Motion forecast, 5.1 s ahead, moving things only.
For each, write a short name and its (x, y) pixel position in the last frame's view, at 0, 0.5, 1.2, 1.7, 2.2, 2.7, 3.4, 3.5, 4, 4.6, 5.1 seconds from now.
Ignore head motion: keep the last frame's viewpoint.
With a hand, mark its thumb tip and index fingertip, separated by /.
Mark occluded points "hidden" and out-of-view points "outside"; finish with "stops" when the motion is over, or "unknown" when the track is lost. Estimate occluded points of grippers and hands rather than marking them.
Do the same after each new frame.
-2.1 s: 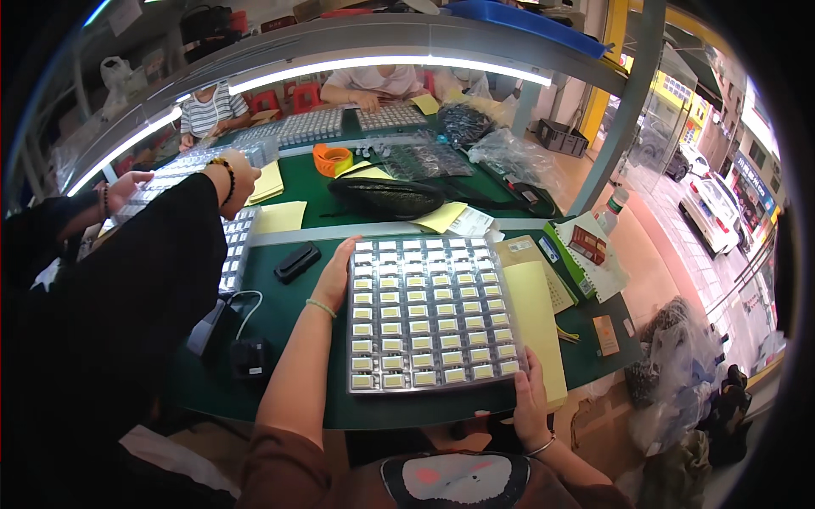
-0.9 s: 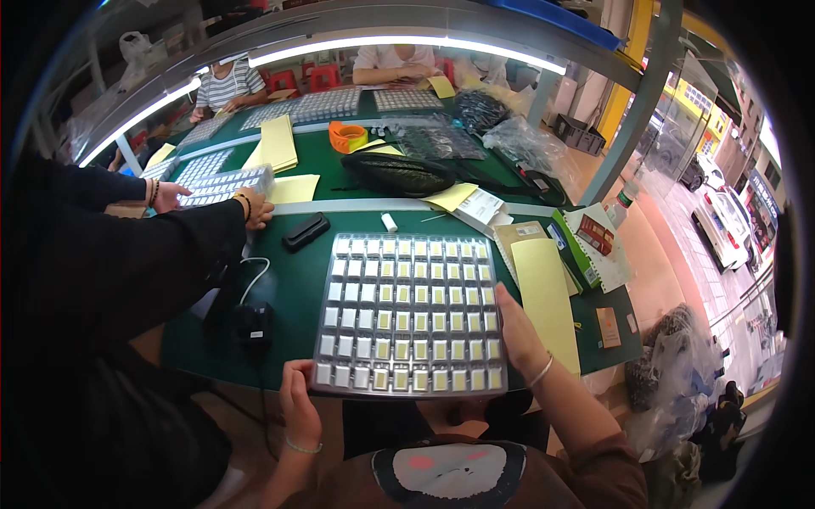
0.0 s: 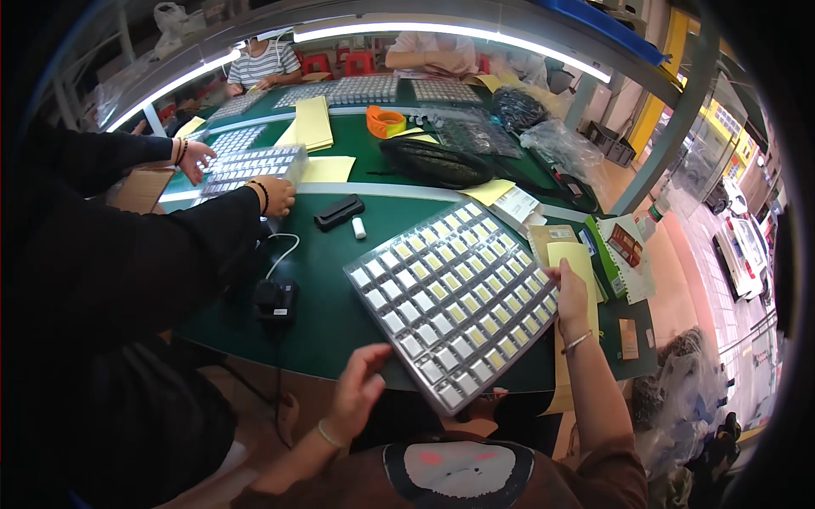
long yellow sticker sheet: (577, 305) (577, 305) (577, 305) (577, 305) (577, 305) (577, 305) (577, 305) (577, 305) (577, 305) (577, 305) (566, 324)
left hand: (373, 370)/(376, 336) (327, 277)/(359, 271) (312, 244)/(315, 242) (324, 235)/(334, 225) (329, 299)/(344, 277) (509, 176)/(522, 174) (505, 195)/(509, 193) (505, 197)/(509, 194) (561, 234)/(580, 221) (540, 407)/(568, 380) (541, 411)/(572, 370)
right hand: (562, 261)/(543, 269) (556, 316)/(541, 300) (562, 327)/(554, 311) (561, 367)/(563, 345) (574, 375)/(573, 355) (574, 389)/(580, 372) (577, 398)/(583, 384) (578, 398)/(584, 384) (590, 390)/(597, 377) (582, 396)/(596, 374) (570, 404)/(585, 390)

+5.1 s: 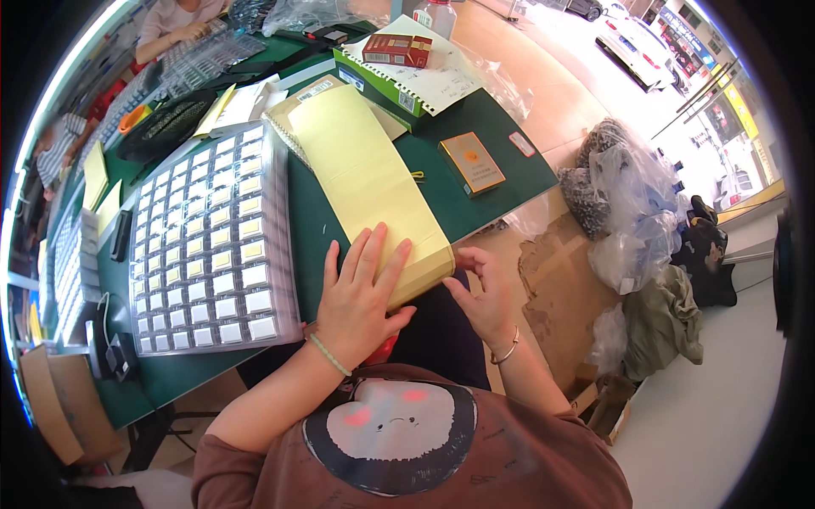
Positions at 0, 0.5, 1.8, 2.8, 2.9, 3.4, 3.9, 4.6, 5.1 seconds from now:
stack of clear trays of white components: (206, 248) (206, 248) (206, 248) (229, 249) (235, 245) stops
long yellow sticker sheet: (368, 188) (342, 170) (298, 178) stops
small yellow sticker: hidden hidden (345, 185) (175, 337) stops
left hand: (405, 309)/(408, 244) (398, 283)/(403, 233) (158, 327)/(137, 280) (174, 359)/(166, 314) (185, 354)/(169, 315) (185, 339)/(168, 300) stops
right hand: (447, 279)/(458, 253) (429, 261)/(423, 241) (387, 188)/(365, 178) (206, 342)/(206, 318) (201, 352)/(197, 326) (207, 345)/(202, 324) (208, 345)/(204, 324) (200, 357)/(208, 322) (216, 379)/(183, 344)

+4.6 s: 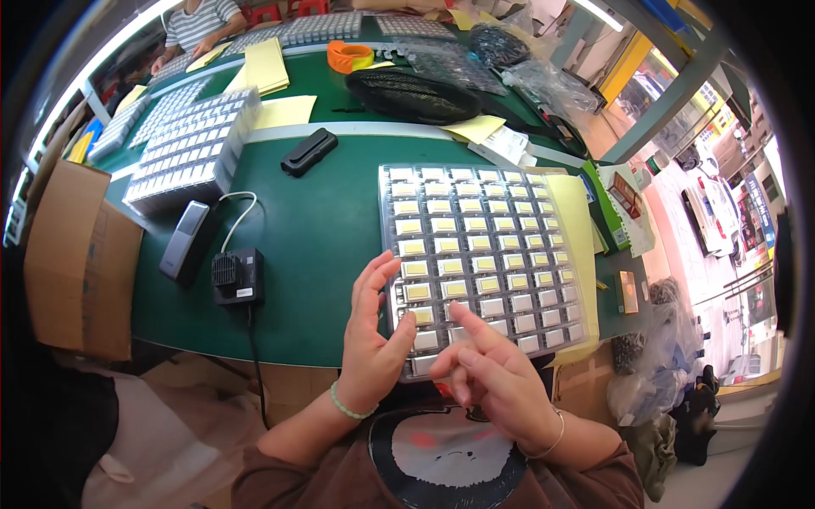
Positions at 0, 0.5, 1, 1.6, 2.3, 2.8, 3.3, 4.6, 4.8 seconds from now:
right hand: (463, 349)/(443, 315) (434, 373)/(427, 325) (433, 366)/(427, 314) (450, 325)/(441, 308) (449, 334)/(441, 317) (453, 325)/(446, 313) (461, 339)/(437, 319) (578, 348)/(585, 330) (576, 350)/(581, 336)

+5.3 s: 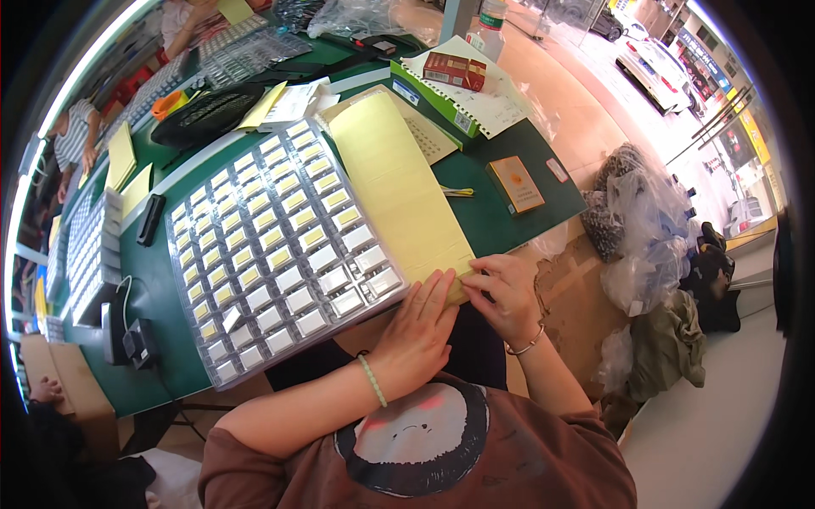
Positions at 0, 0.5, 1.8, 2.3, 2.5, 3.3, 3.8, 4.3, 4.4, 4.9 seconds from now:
small yellow sticker: hidden (470, 252) (258, 285) (233, 309) (234, 315) stops
left hand: (446, 346)/(455, 308) (417, 394)/(438, 371) (240, 338)/(236, 318) (220, 332)/(209, 301) (225, 332)/(215, 302) (234, 337)/(231, 310) (232, 338)/(227, 305) (232, 337)/(229, 307) (232, 337)/(229, 308) (233, 340)/(230, 314)
right hand: (469, 288)/(470, 278) (494, 288)/(478, 257) (298, 339)/(287, 277) (270, 357)/(270, 306) (274, 356)/(270, 309) (267, 371)/(276, 311) (272, 391)/(253, 317) (260, 385)/(262, 315) (259, 386)/(266, 315) (270, 380)/(264, 317)

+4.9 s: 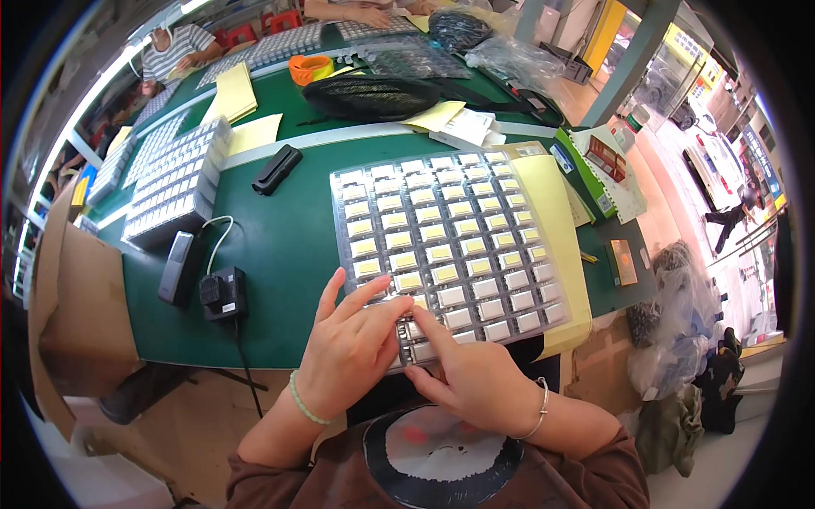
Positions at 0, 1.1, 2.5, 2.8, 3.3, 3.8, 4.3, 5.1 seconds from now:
left hand: (387, 326)/(406, 301) (532, 367)/(545, 348) (429, 334)/(439, 286) (430, 335)/(441, 288) (430, 334)/(446, 291) (429, 330)/(447, 296) (422, 329)/(439, 286) (422, 330)/(441, 290)
right hand: (414, 375)/(423, 313) (567, 336)/(571, 319) (489, 333)/(461, 302) (490, 329)/(461, 302) (489, 326)/(459, 301) (466, 351)/(460, 302) (451, 368)/(458, 297) (483, 348)/(489, 292)

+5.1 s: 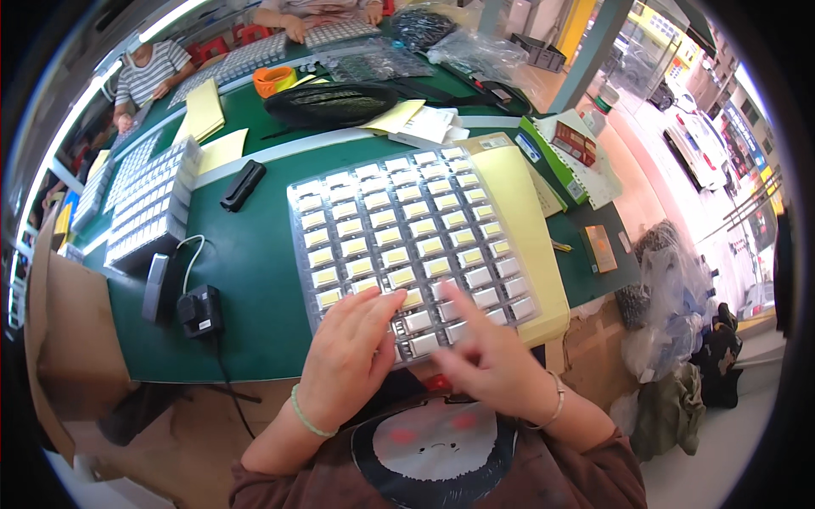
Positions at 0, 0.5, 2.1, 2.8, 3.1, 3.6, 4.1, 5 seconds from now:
left hand: (385, 335)/(399, 294) (483, 416)/(518, 390) (429, 334)/(432, 276) (431, 337)/(435, 277) (432, 335)/(439, 280) (429, 340)/(435, 291) (429, 338)/(431, 287) (427, 341)/(439, 290)
right hand: (448, 351)/(453, 292) (537, 337)/(545, 311) (489, 295)/(454, 287) (488, 297)/(454, 289) (487, 300)/(453, 291) (485, 303)/(453, 291) (493, 294)/(458, 284) (488, 295)/(454, 287)

